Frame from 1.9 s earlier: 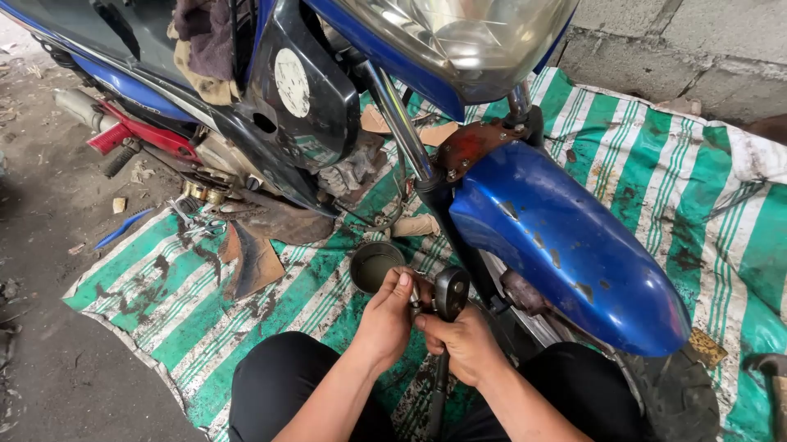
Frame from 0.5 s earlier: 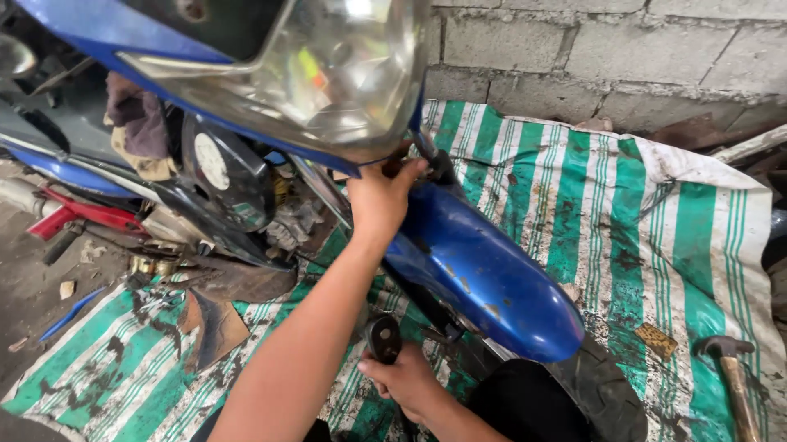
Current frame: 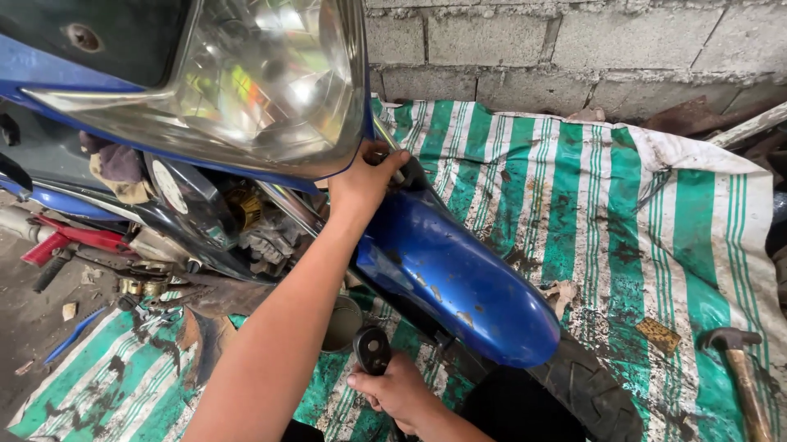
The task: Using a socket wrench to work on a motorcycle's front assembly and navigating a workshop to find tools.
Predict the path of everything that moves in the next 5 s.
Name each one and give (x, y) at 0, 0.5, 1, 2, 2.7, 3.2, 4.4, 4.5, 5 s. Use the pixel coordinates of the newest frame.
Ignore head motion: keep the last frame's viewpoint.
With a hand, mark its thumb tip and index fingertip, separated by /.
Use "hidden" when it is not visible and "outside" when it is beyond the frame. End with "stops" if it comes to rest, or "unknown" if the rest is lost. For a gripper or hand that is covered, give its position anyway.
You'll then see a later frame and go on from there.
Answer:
black ratchet wrench: (389, 395) (372, 387) (404, 401) (391, 427) outside (477, 295) (428, 119) (431, 117) (451, 140)
short chrome socket: (397, 176) (395, 175) (380, 224) (327, 396) (317, 415) hidden hidden hidden hidden
slim steel socket: hidden hidden hidden hidden hidden (595, 340) (496, 68) (492, 67) (498, 137)
left hand: (405, 153)/(387, 152) (397, 156)/(388, 154) (398, 162)/(392, 150) (316, 410)/(343, 384) outside/(322, 439) (379, 284)/(379, 289) (391, 162)/(371, 169) (390, 163)/(370, 169) (401, 166)/(379, 172)
right hand: (350, 377)/(354, 379) (343, 379)/(347, 341) (427, 372)/(387, 383) (413, 364)/(372, 425) (373, 415)/(352, 429) (550, 355)/(581, 346) (473, 100)/(505, 80) (472, 97)/(502, 78) (501, 149)/(510, 140)

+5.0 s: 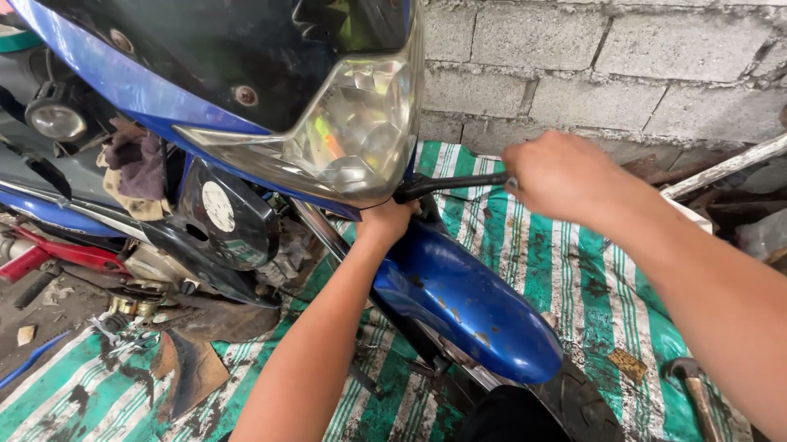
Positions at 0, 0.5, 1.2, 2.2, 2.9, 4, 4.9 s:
black ratchet wrench: (467, 182) (452, 220) (453, 151) (478, 189) (467, 164) (453, 155) (455, 226)
slim steel socket: (512, 183) (483, 262) (492, 126) (526, 197) (522, 149) (499, 125) (473, 275)
left hand: (418, 201)/(397, 206) (420, 205)/(396, 203) (419, 205)/(389, 195) (425, 204)/(395, 193) (420, 197)/(386, 190) (423, 203)/(391, 192) (417, 216)/(396, 200)
right hand: (515, 193)/(521, 185) (500, 258)/(486, 264) (507, 129)/(495, 129) (543, 196)/(533, 197) (530, 156)/(529, 149) (500, 134)/(496, 129) (494, 260)/(488, 256)

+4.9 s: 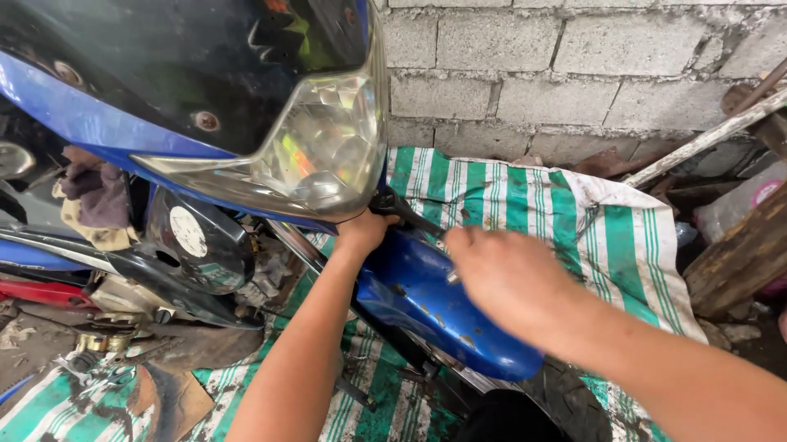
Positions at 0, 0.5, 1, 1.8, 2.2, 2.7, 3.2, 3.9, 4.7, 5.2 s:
black ratchet wrench: (433, 230) (426, 158) (446, 174) (444, 177) (427, 158) (443, 170) (454, 197) (445, 222) (440, 254) (293, 432)
short chrome socket: hidden hidden hidden hidden hidden hidden (390, 215) (392, 214) (326, 323) (292, 379)
slim steel socket: (453, 277) (462, 132) (496, 162) (493, 169) (471, 129) (492, 155) (489, 214) hidden hidden hidden
left hand: (395, 222)/(373, 208) (403, 212)/(369, 195) (400, 204)/(358, 190) (404, 216)/(364, 198) (405, 190)/(374, 188) (409, 182)/(369, 170) (397, 194)/(365, 169) (388, 192)/(362, 180) (368, 236)/(357, 231) (288, 394)/(264, 399)
right hand: (472, 261)/(466, 257) (464, 140)/(462, 135) (502, 169)/(505, 155) (506, 171)/(507, 167) (461, 144)/(469, 133) (485, 165)/(495, 153) (504, 219)/(509, 205) (486, 244)/(486, 246) (499, 288)/(497, 287) unknown

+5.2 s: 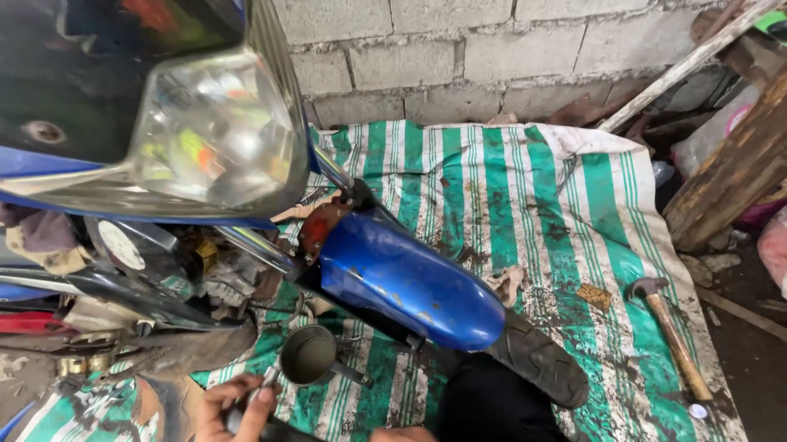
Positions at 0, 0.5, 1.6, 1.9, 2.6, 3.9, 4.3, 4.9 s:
black ratchet wrench: (277, 428) (377, 422) (369, 412) (349, 418) (387, 185) (370, 151) (389, 154) (377, 195)
slim steel socket: hidden (402, 436) (391, 430) (387, 436) (395, 163) (394, 108) (418, 131) (402, 107)
left hand: (266, 393)/(243, 402) (372, 414)/(363, 382) (335, 198)/(338, 195) (330, 247)/(343, 239) (326, 199)/(322, 186) (339, 195)/(290, 153) (342, 238)/(301, 203) (343, 278)/(310, 254)

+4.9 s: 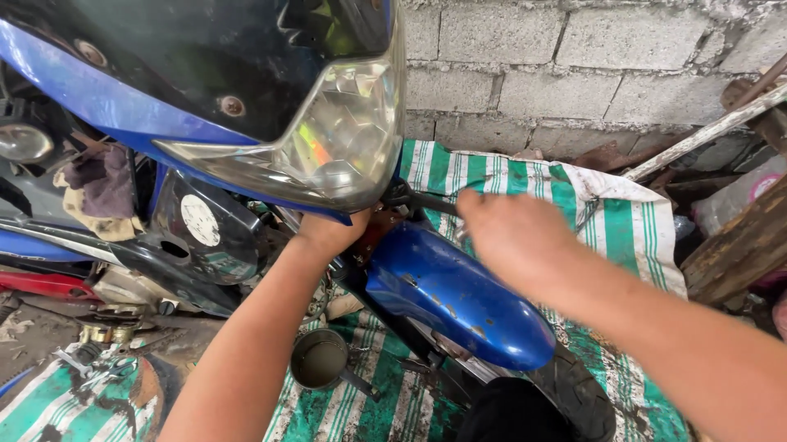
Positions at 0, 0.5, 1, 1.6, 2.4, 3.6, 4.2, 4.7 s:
black ratchet wrench: (445, 206) (429, 151) (445, 154) (440, 208) (430, 155) (447, 162) (439, 165) (440, 200)
slim steel socket: (467, 127) (454, 110) (491, 124) (450, 238) (462, 119) (487, 139) (480, 144) hidden
left hand: (384, 282)/(357, 253) (337, 290)/(309, 271) (362, 293)/(338, 279) (420, 212)/(397, 203) (405, 185)/(375, 190) (383, 204)/(356, 202) (390, 193)/(362, 188) (386, 193)/(369, 174)
right hand: (488, 222)/(483, 222) (462, 126)/(460, 120) (473, 145)/(498, 129) (476, 229)/(476, 229) (462, 133)/(468, 127) (486, 154)/(498, 141) (478, 155)/(494, 143) (475, 205)/(470, 209)

